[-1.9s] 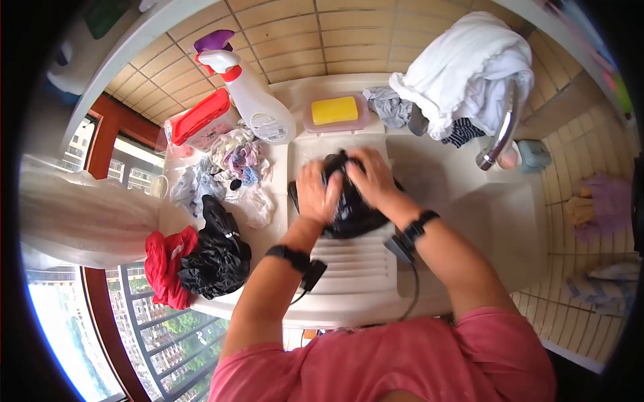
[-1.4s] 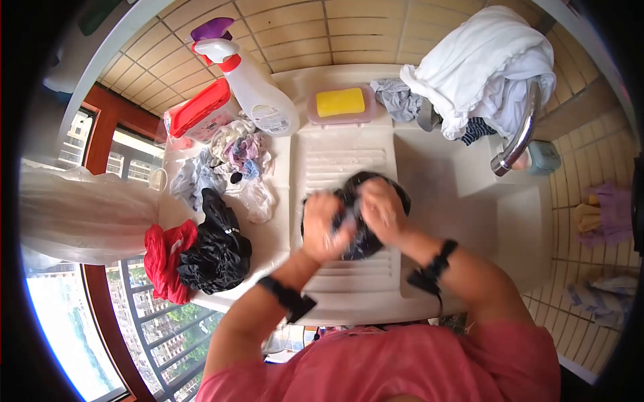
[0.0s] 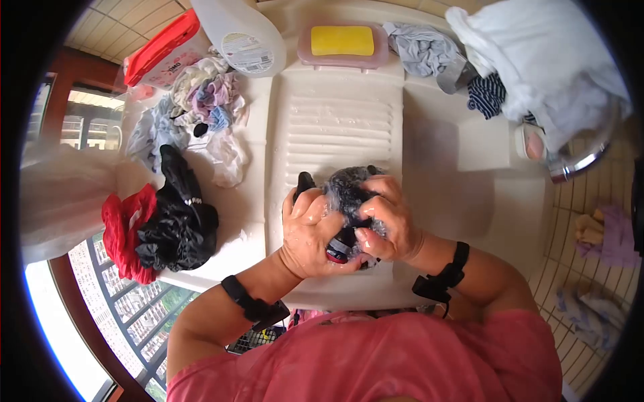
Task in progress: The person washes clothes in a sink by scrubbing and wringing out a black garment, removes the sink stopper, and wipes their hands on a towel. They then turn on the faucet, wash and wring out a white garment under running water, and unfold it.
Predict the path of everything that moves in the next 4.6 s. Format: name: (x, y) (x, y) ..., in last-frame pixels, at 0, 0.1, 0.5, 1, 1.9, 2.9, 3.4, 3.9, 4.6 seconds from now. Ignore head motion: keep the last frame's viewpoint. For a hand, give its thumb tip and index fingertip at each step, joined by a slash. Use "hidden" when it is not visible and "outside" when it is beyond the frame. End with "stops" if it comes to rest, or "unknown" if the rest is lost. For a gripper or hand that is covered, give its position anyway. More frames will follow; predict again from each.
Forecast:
black garment with red and gray trim: (346, 211) (343, 202) (348, 199) (355, 216) (424, 298) (429, 176) (439, 191) (497, 224) (477, 217)
left hand: (359, 249)/(344, 221) (357, 239)/(343, 211) (348, 204)/(338, 180) (336, 251)/(306, 170) (350, 308)/(339, 258) (440, 253)/(432, 200) (424, 196)/(411, 180) (465, 241)/(446, 184) (437, 221)/(456, 190)
right hand: (356, 237)/(363, 211) (359, 222)/(361, 200) (355, 176)/(350, 168) (362, 183)/(376, 154) (502, 281)/(501, 262) (426, 181)/(428, 149) (439, 195)/(434, 168) (533, 214)/(540, 194) (507, 207)/(510, 190)

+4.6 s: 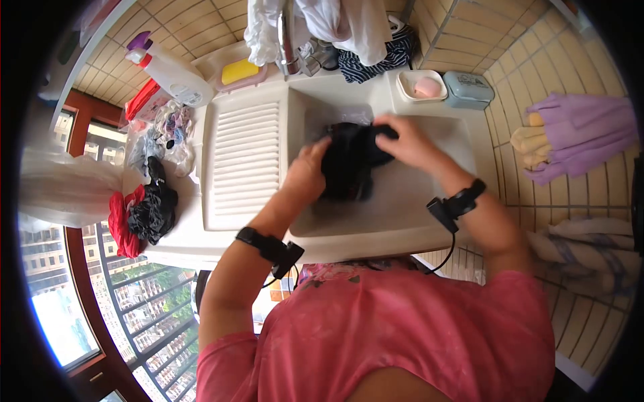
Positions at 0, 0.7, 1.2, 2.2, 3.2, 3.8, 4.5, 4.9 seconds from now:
black garment with red and gray trim: (351, 158) (363, 100) (292, 78) (197, 170) (199, 155) (187, 160) (196, 161) (201, 157)
left hand: (316, 170)/(327, 141) (385, 164)/(331, 60) (327, 114)/(324, 43) (227, 143)/(223, 142) (239, 134)/(235, 130) (231, 153)/(227, 148) (237, 161)/(236, 155) (189, 134)/(169, 118)
right hand: (377, 139)/(376, 124) (359, 124)/(339, 71) (334, 171)/(330, 138) (233, 138)/(245, 134) (239, 124)/(241, 119) (242, 151)/(237, 142) (241, 161)/(244, 160) (216, 158)/(220, 126)

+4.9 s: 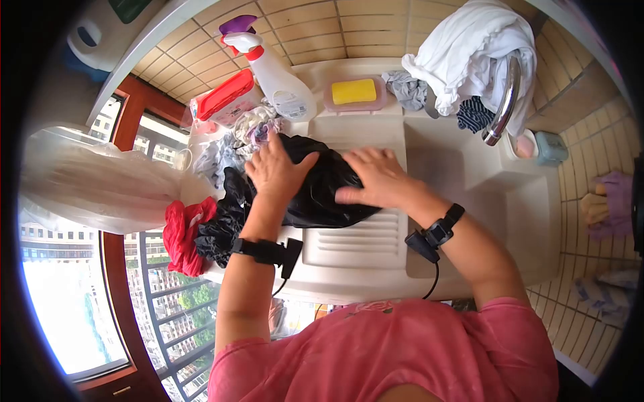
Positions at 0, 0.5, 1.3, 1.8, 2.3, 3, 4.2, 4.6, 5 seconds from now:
black garment with red and gray trim: (320, 188) (351, 219) (373, 201) (387, 200) (385, 183) (381, 194) (407, 209) (468, 217) (480, 233)
left hand: (302, 157)/(276, 132) (329, 207)/(328, 207) (352, 226)/(350, 191) (346, 183)/(338, 173) (350, 158)/(340, 148) (369, 236)/(358, 202) (403, 230)/(373, 200) (413, 196)/(410, 177) (443, 261)/(440, 238)
right hand: (345, 194)/(348, 156) (393, 231)/(389, 200) (418, 192)/(414, 173) (356, 193)/(357, 171) (362, 158)/(366, 152) (374, 225)/(372, 202) (398, 248)/(415, 199) (506, 212)/(509, 184) (508, 207)/(507, 183)

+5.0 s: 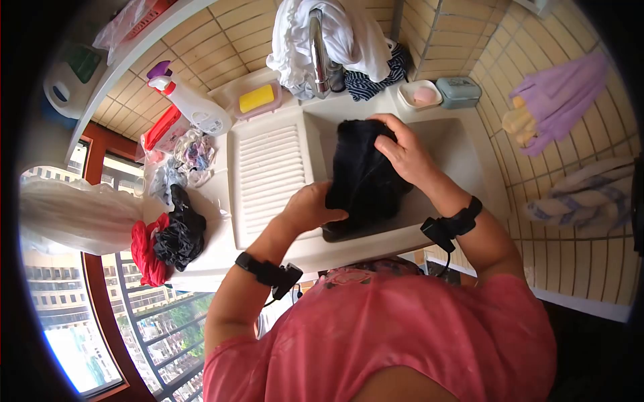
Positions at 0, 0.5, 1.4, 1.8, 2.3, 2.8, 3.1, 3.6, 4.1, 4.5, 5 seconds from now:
black garment with red and gray trim: (365, 176) (368, 205) (362, 125) (363, 152) (363, 153) (385, 99) (389, 130) (372, 177) (371, 185) (370, 179) (376, 170)
left hand: (341, 213)/(336, 194) (355, 215)/(358, 196) (320, 131)/(326, 117) (357, 196)/(366, 178) (365, 199)/(372, 189) (320, 69)/(336, 55) (338, 89)/(350, 72) (359, 161)/(345, 136) (357, 152)/(345, 138) (341, 144)/(345, 142) (346, 152)/(363, 138)
right hand: (380, 142)/(372, 121) (385, 215)/(365, 174) (404, 97)/(388, 86) (402, 174)/(377, 169) (409, 183)/(393, 181) (431, 61)/(409, 42) (416, 84)/(399, 64) (366, 155)/(361, 134) (358, 142)/(356, 133) (371, 145)/(373, 142) (366, 150)/(364, 147)

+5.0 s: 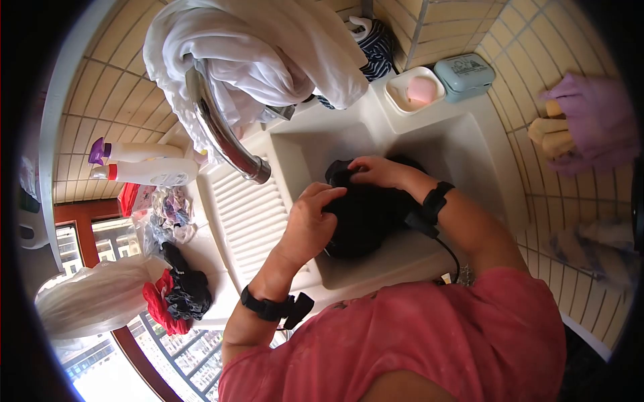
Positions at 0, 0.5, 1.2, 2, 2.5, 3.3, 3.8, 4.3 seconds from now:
black garment with red and gray trim: (367, 211) (360, 201) (365, 199) (362, 195) (375, 211) (304, 254) (320, 204) (330, 216)
left hand: (324, 214)/(343, 190) (312, 213)/(320, 200) (343, 187)/(338, 167) (336, 181)/(325, 165) (345, 193)/(340, 185) (358, 209)/(310, 167) (342, 215)/(331, 184) (343, 227)/(333, 198)
right hand: (353, 176)/(351, 169) (355, 138)/(359, 139) (366, 139)/(355, 132) (351, 152)/(347, 146) (377, 219)/(366, 173) outside/(211, 388) (364, 190)/(337, 187) (368, 178)/(337, 175)

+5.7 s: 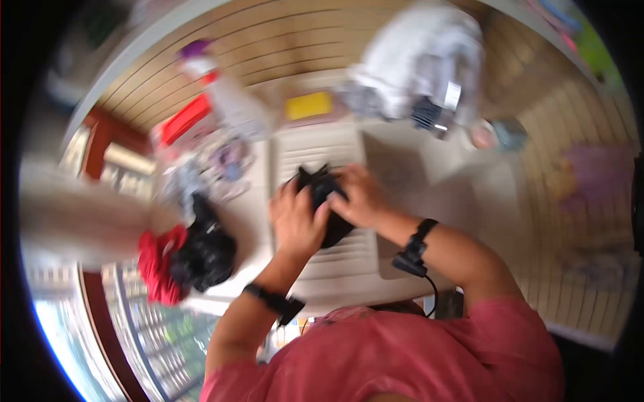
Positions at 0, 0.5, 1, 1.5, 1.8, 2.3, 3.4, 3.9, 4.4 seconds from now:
black garment with red and gray trim: (325, 206) (312, 198) (317, 186) (319, 205) (324, 204) (320, 198) (318, 213) (329, 232) (299, 272)
left hand: (323, 204)/(306, 186) (296, 176)/(287, 166) (308, 162)/(298, 156) (321, 196)/(314, 183) (317, 195)/(302, 181) (309, 178)/(293, 164) (318, 217)/(314, 210) (323, 254)/(308, 236) (285, 302)/(271, 280)
right hand: (328, 199)/(333, 183) (316, 176)/(327, 176) (312, 154)/(320, 152) (324, 185)/(329, 181) (324, 186)/(328, 174) (315, 170)/(324, 152) (321, 203)/(322, 200) (345, 228)/(336, 194) (329, 266)/(318, 254)

